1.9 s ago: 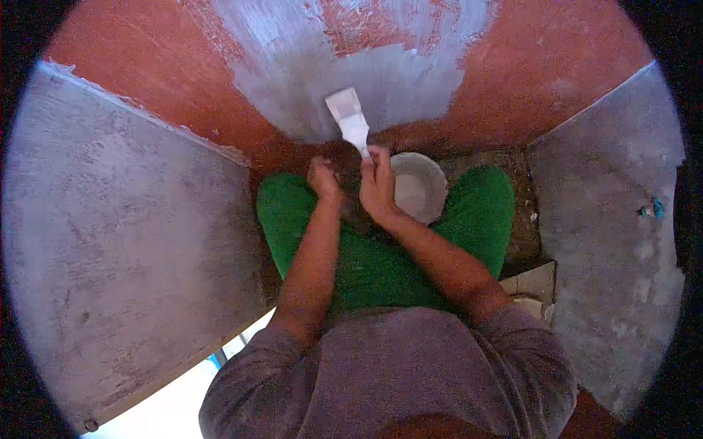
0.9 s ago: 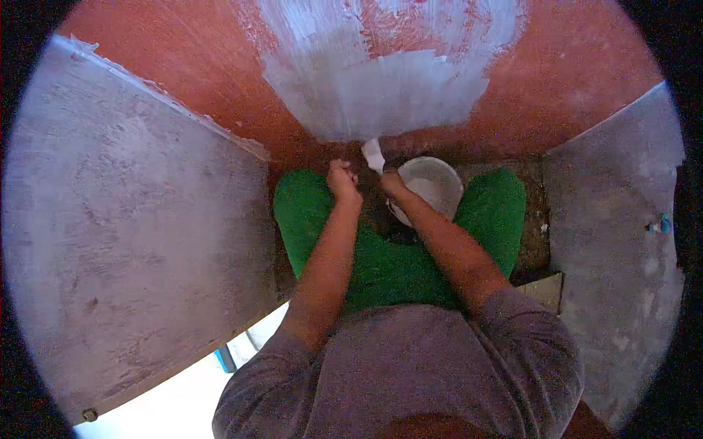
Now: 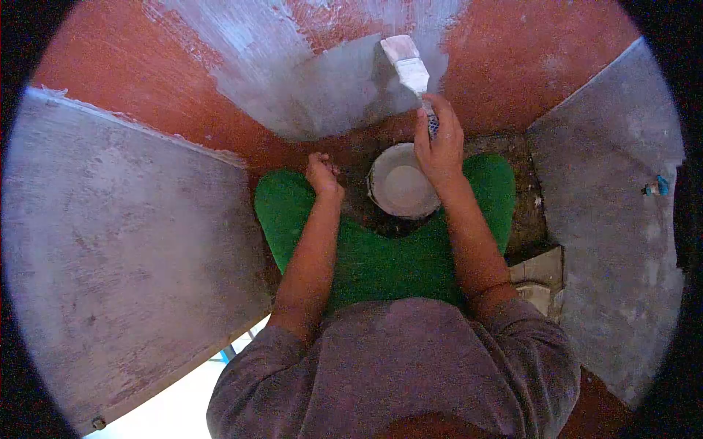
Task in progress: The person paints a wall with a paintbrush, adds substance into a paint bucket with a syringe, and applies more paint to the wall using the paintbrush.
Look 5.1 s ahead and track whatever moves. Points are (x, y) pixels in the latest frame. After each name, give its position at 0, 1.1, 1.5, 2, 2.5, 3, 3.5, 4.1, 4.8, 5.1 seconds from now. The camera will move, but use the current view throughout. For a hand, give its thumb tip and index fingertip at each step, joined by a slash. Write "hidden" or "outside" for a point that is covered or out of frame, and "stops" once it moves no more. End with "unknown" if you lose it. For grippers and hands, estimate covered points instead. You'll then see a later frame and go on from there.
white paintbrush with blue patterned handle: (415, 79) (418, 77) (421, 71) (421, 74) (434, 88) (445, 90) (435, 95) (428, 125) (428, 106) (424, 124)
left hand: (316, 153)/(323, 155) (317, 153)/(325, 158) (319, 156)/(326, 161) (323, 154)/(330, 159) (328, 160)/(334, 164) (332, 154)/(340, 160) (342, 157)/(348, 161) stops
right hand: (425, 112)/(430, 98) (425, 112)/(427, 96) (427, 107)/(429, 101) (424, 115)/(429, 98) (442, 118)/(444, 111) (455, 116)/(457, 108) (445, 125)/(450, 113) (434, 136)/(435, 128) (431, 126)/(437, 121) (425, 143)/(433, 126)

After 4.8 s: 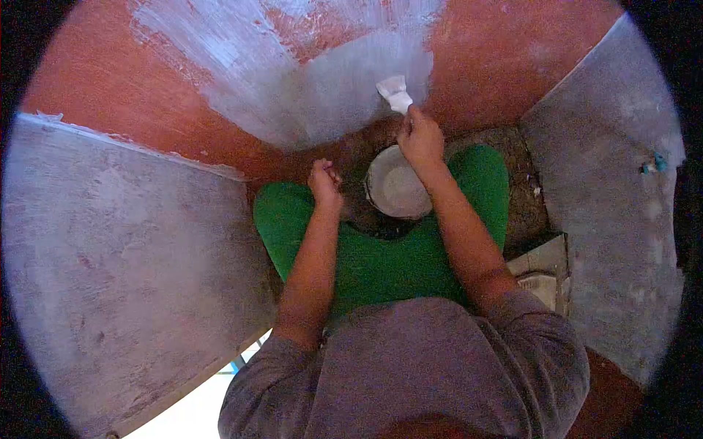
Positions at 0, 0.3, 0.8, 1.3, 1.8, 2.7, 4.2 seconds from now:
white paintbrush with blue patterned handle: (401, 102) (400, 120) (397, 125) (385, 96) (388, 133) (360, 92) (432, 106)
left hand: (322, 158)/(328, 164) (322, 159)/(328, 164) (318, 162)/(322, 164) (326, 158)/(330, 162) (321, 162)/(325, 164) (308, 166)/(313, 168) outside
right hand: (405, 122)/(411, 116) (403, 138)/(409, 122) (403, 137)/(410, 127) (393, 124)/(395, 113) (391, 146)/(395, 131) (369, 126)/(371, 110) (436, 122)/(439, 114)

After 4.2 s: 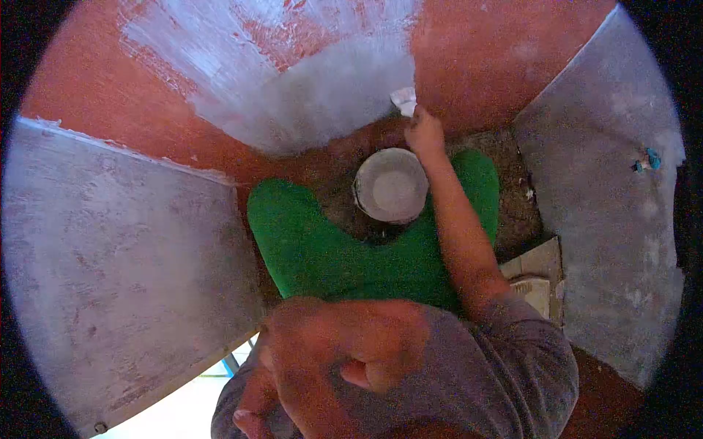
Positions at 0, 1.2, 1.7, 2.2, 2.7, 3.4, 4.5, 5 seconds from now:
white paintbrush with blue patterned handle: (409, 108) (404, 120) (380, 129) (335, 138) (319, 112) (337, 147) (289, 139) (347, 179)
left hand: outside (409, 329)/(403, 320) (387, 309)/(374, 319) (236, 185)/(246, 169) (301, 154)/(306, 154) (303, 152)/(309, 152) (246, 179)/(253, 180) (287, 161)/(295, 163)
right hand: (413, 124)/(416, 116) (404, 134)/(410, 124) (387, 148)/(389, 137) (358, 147)/(361, 151) (330, 136)/(330, 138) (339, 165)/(339, 167) (290, 163)/(290, 167) (338, 165)/(336, 170)

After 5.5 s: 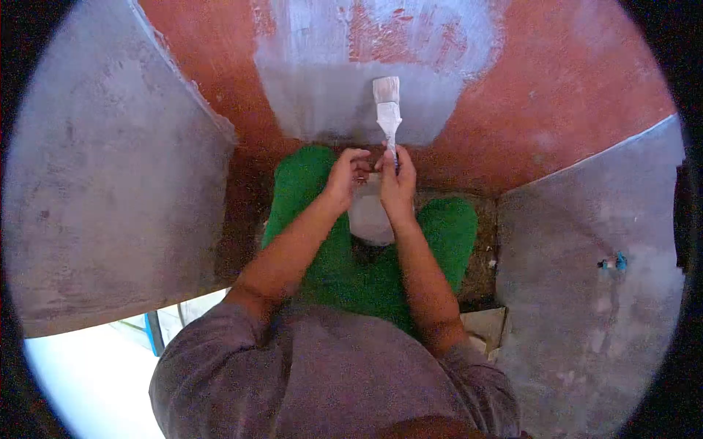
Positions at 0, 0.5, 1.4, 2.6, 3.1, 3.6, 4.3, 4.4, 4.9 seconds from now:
white paintbrush with blue patterned handle: (389, 119) (369, 147) (384, 127) (377, 139) (363, 129) (366, 171) (372, 114) (370, 128) (363, 164)
left hand: (359, 153)/(367, 155) (376, 163)/(377, 168) (383, 165)/(381, 154) (375, 164)/(371, 158) (374, 161)/(370, 153) (370, 171)/(371, 182) (379, 152)/(378, 139) (376, 159)/(375, 150) (367, 172)/(367, 181)
right hand: (388, 150)/(382, 151) (369, 169)/(364, 173) (377, 171)/(381, 159) (366, 168)/(363, 166) (364, 168)/(360, 169) (362, 176)/(359, 185) (368, 158)/(365, 156) (368, 162)/(364, 164) (363, 177)/(364, 184)

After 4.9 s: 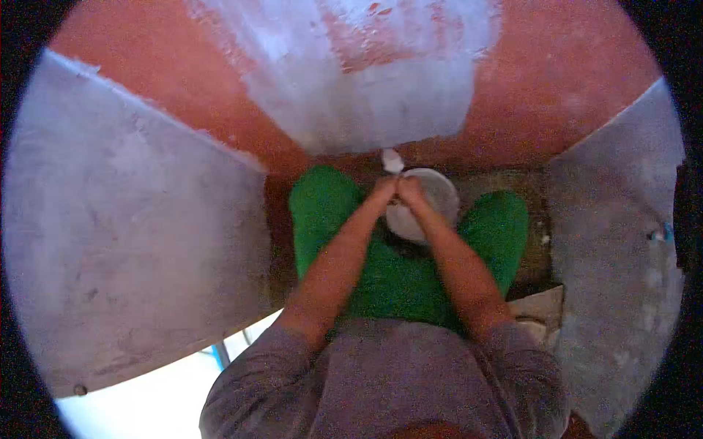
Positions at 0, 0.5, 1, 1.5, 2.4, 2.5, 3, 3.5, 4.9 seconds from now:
white paintbrush with blue patterned handle: (394, 167) (392, 130) (398, 152) (409, 178) (416, 102) (415, 110) (415, 147) (425, 145) (383, 159)
left hand: (400, 176)/(402, 184) (404, 173)/(402, 158) (402, 182)/(396, 183) (395, 184)/(389, 186) (391, 174)/(390, 178) (390, 173)/(390, 177) (392, 173)/(391, 175) (391, 171)/(390, 174) (389, 164)/(393, 169)
right hand: (397, 179)/(401, 186) (401, 171)/(399, 165) (396, 184)/(398, 181) (411, 180)/(409, 190) (425, 141)/(420, 150) (420, 142)/(418, 146) (419, 166)/(419, 171) (428, 155)/(423, 163) (387, 175)/(386, 188)

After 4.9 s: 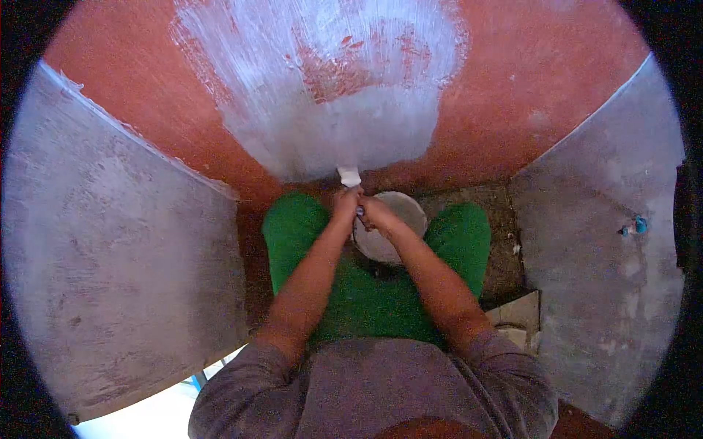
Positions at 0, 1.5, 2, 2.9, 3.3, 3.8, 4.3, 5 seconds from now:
white paintbrush with blue patterned handle: (351, 182) (364, 171) (365, 155) (392, 148) (413, 147) (398, 155) (397, 190) (422, 127)
left hand: (358, 187)/(361, 192) (364, 176)/(374, 182) (367, 173)/(371, 177) (403, 172)/(407, 170) (366, 199)/(368, 194) (382, 230)/(372, 224) (385, 237)/(375, 228) (386, 237)/(380, 228)
right hand: (356, 197)/(356, 209) (399, 196)/(397, 195) (390, 197)/(389, 198) (420, 180)/(407, 183) (412, 181)/(405, 183) (398, 176)/(396, 182) (392, 196)/(388, 205) (417, 160)/(412, 159)

